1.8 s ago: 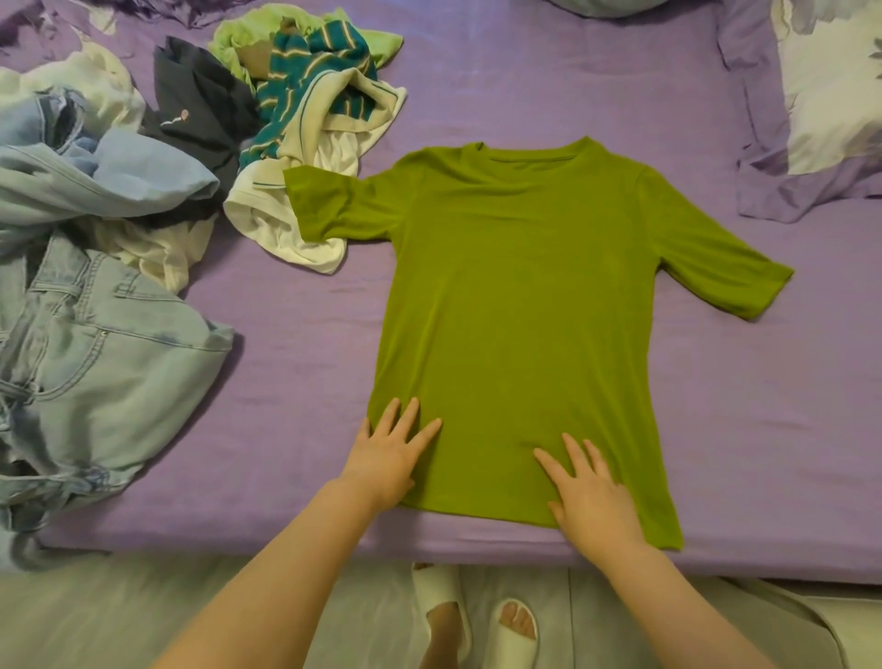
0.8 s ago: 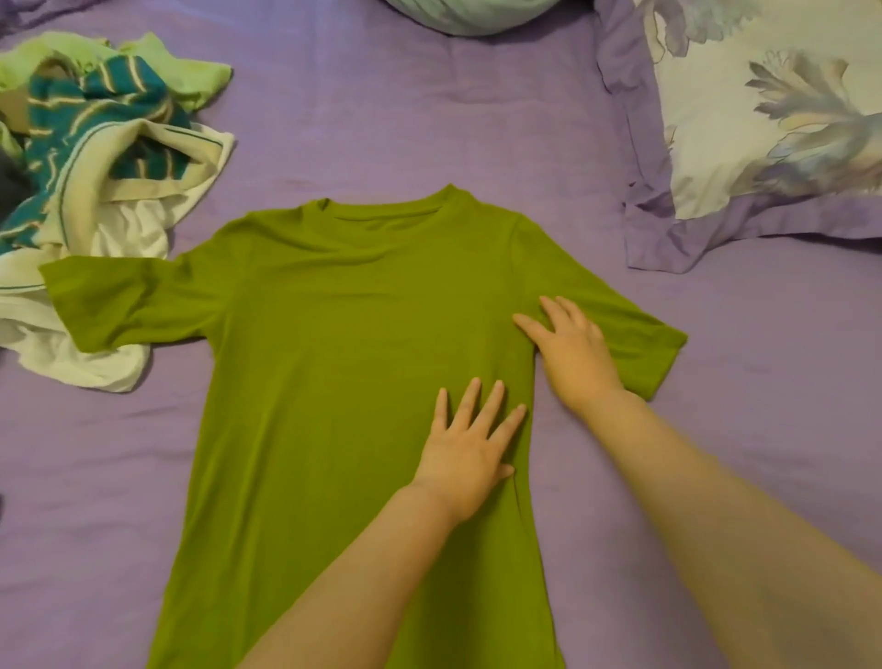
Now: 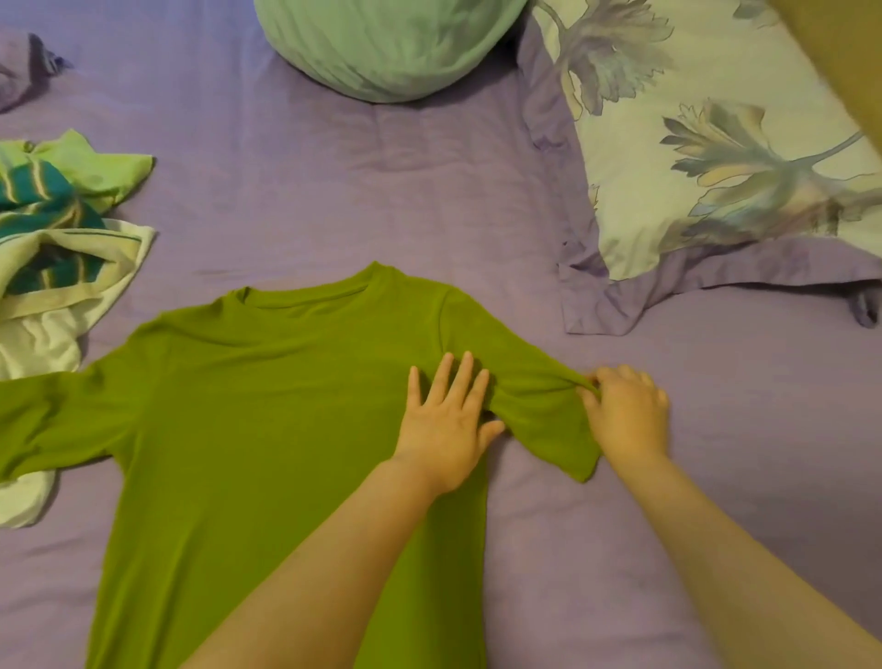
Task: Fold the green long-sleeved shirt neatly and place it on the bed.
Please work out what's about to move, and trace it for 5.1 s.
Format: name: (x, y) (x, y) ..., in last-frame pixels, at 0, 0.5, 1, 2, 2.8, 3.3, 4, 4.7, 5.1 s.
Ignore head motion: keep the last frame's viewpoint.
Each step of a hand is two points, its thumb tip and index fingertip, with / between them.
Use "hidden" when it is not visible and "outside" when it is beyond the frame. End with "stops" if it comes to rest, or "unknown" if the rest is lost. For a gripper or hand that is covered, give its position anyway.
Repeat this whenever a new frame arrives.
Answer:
olive green shirt: (303, 503) (308, 464) (308, 470) (302, 475) (299, 472) (228, 466) (294, 470) (328, 453) (321, 474)
left hand: (503, 418)/(485, 364) (459, 294)/(471, 283) (501, 355)/(490, 308) (354, 331)/(358, 327) (161, 398)/(163, 353) outside (75, 374)/(111, 362) (174, 416)/(187, 372) (137, 465)/(141, 452)
right hand: (584, 388)/(592, 380) (596, 389)/(606, 379) (597, 394)/(618, 346) (419, 426)/(435, 374) (281, 422)/(291, 362) (130, 438)/(139, 382) (194, 394)/(253, 346) (248, 380)/(237, 318) (201, 520)/(182, 482)

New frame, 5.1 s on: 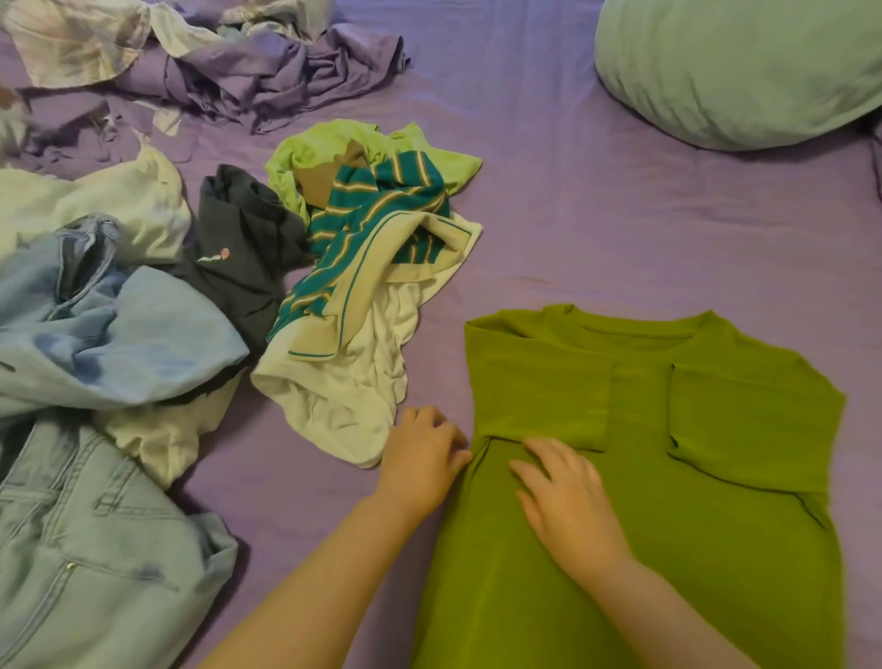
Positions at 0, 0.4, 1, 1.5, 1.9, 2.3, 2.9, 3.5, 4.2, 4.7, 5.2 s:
olive green shirt: (648, 517) (644, 544) (634, 574) (640, 581) (635, 587) (641, 605) (646, 642) (644, 629) (632, 608) (674, 608) (693, 560)
left hand: (470, 447)/(462, 433) (471, 469)/(463, 487) (475, 502)/(462, 508) (482, 525)/(465, 530) (415, 505)/(413, 522) outside outside outside outside outside (574, 498)/(539, 481)
right hand: (525, 521)/(518, 479) (511, 590)/(516, 541) (520, 581)/(527, 554) (553, 607)/(561, 603) (555, 588)/(551, 568) outside outside outside outside outside (801, 585)/(858, 602)

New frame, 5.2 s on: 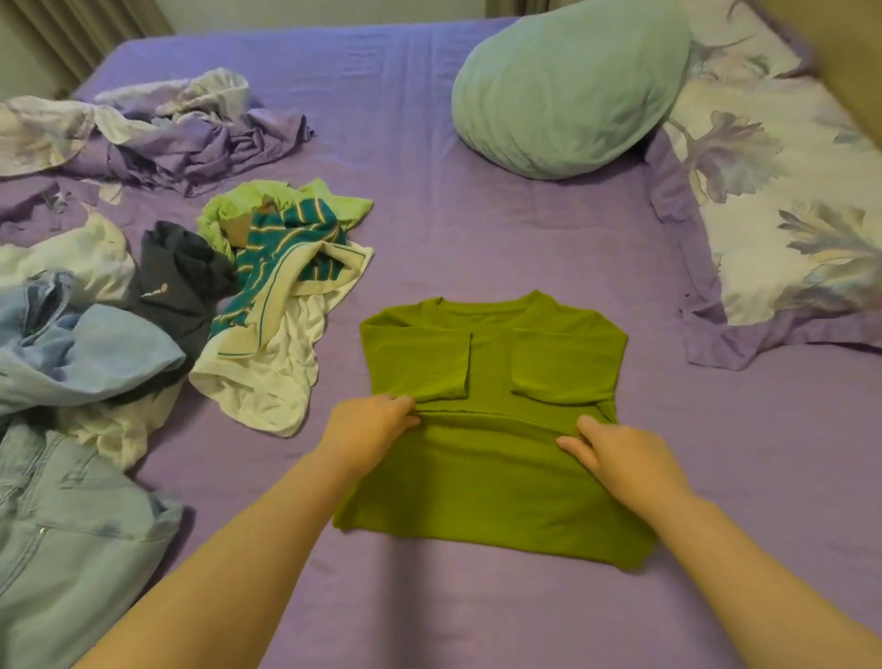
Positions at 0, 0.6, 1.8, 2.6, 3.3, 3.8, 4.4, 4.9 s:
olive green shirt: (491, 435) (488, 383) (491, 381) (481, 385) (446, 366) (429, 369) (432, 384) (429, 384)
left hand: (418, 412)/(400, 409) (415, 315)/(399, 317) (492, 343)/(477, 323) (628, 427)/(598, 408) (473, 366)/(466, 358) (364, 391)/(366, 389) (388, 347)/(371, 352) (406, 333)/(404, 329)
right hand: (554, 437)/(585, 439) (556, 327)/(580, 326) (537, 335)/(543, 318) (592, 377)/(619, 335) (463, 323)/(470, 289) (369, 345)/(365, 293) (449, 352)/(472, 319) (462, 352)/(476, 331)

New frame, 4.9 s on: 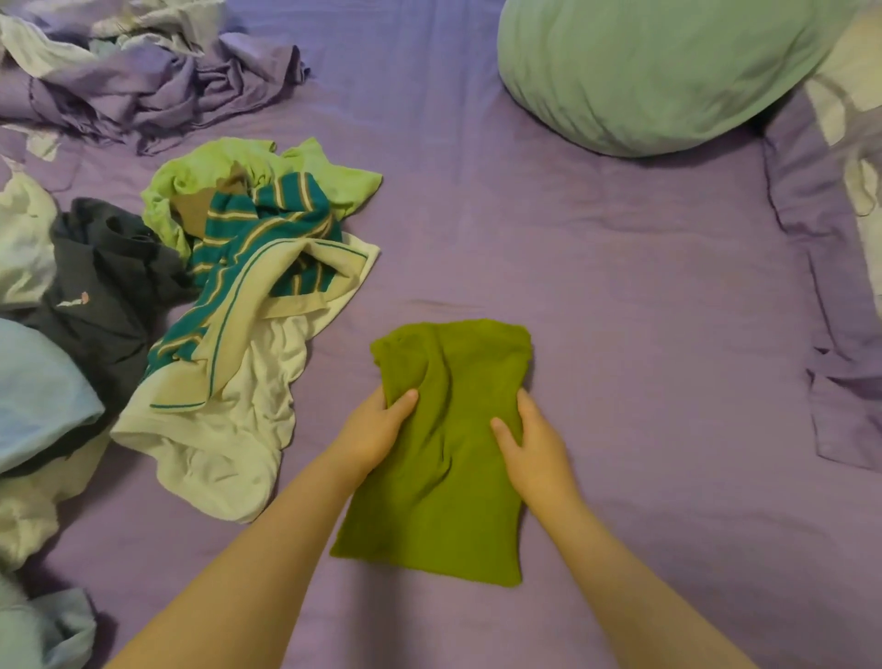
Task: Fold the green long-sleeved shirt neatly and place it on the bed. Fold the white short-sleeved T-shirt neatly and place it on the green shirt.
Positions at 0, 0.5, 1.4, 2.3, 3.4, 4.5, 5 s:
olive green shirt: (444, 448) (670, 345) (686, 349) (712, 352) stops
white short-sleeved T-shirt: (220, 441) (220, 441) (220, 441) (240, 422) outside hidden hidden
left hand: (416, 388)/(414, 374) (639, 277)/(634, 267) (642, 421)/(611, 381) (209, 409)/(196, 376) unknown
right hand: (494, 418)/(514, 383) (757, 309)/(761, 276) (724, 438)/(691, 389) (425, 479)/(413, 430) (41, 280)/(69, 138) unknown

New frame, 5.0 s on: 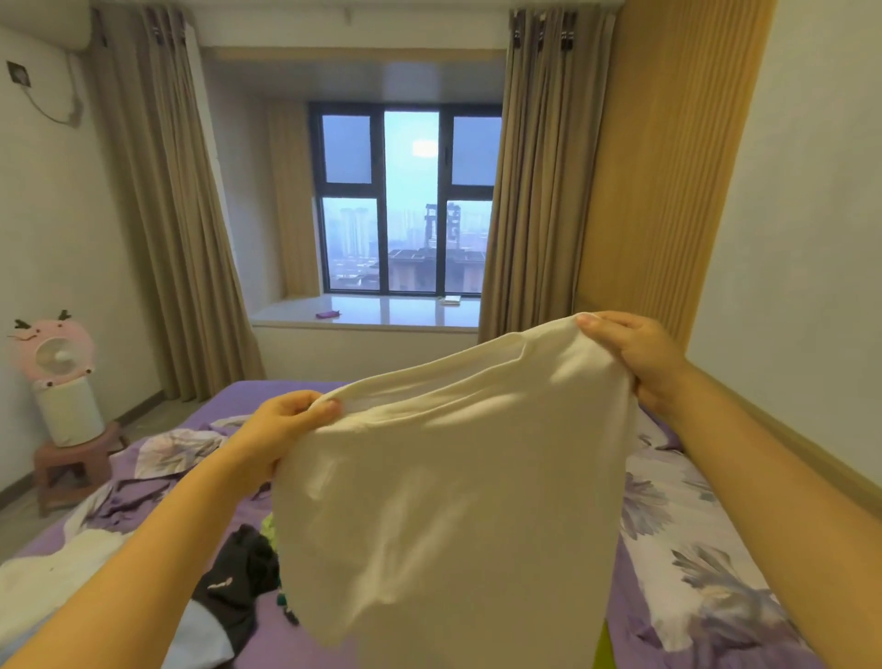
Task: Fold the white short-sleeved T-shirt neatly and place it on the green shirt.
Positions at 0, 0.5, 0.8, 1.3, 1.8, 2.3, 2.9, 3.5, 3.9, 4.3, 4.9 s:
white short-sleeved T-shirt: (462, 503) (444, 515) (445, 501) (440, 519) (459, 538) (480, 533) (493, 515) (484, 510) (482, 512) (496, 540) (431, 638)
left hand: (338, 399)/(345, 411) (354, 455)/(361, 417) (321, 394)/(342, 385) (353, 388)/(374, 382) (442, 354)/(461, 385) (390, 393)/(426, 369) (480, 369)/(477, 372) (391, 348)/(381, 360) (384, 354)/(373, 369) (373, 378)/(365, 384) (325, 486)/(318, 498)
right hand: (575, 317)/(567, 323) (555, 317)/(545, 326) (564, 326)/(550, 328) (504, 342)/(503, 354) (435, 424)/(437, 407) (479, 393)/(462, 396) (498, 363)/(481, 360) (572, 354)/(570, 361) (594, 352)/(583, 350) (572, 383)/(560, 389) (509, 493)/(498, 497)

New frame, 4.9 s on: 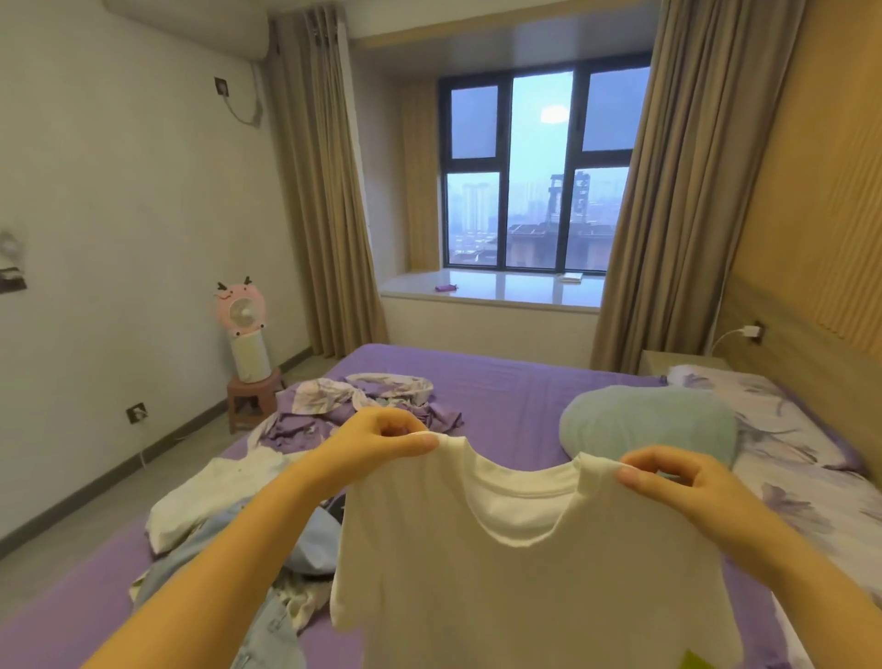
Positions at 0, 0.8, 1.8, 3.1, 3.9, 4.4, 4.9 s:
white short-sleeved T-shirt: (531, 579) outside outside outside outside outside outside
left hand: (442, 434)/(436, 444) (349, 536)/(358, 547) (435, 617)/(427, 630) (461, 573)/(460, 569) (552, 655)/(554, 608) (569, 662)/(569, 620) outside/(552, 655)
right hand: (621, 471)/(607, 473) (521, 603)/(519, 598) (550, 664)/(552, 668) (559, 614)/(565, 620) (581, 652)/(598, 653) outside outside/(617, 665)

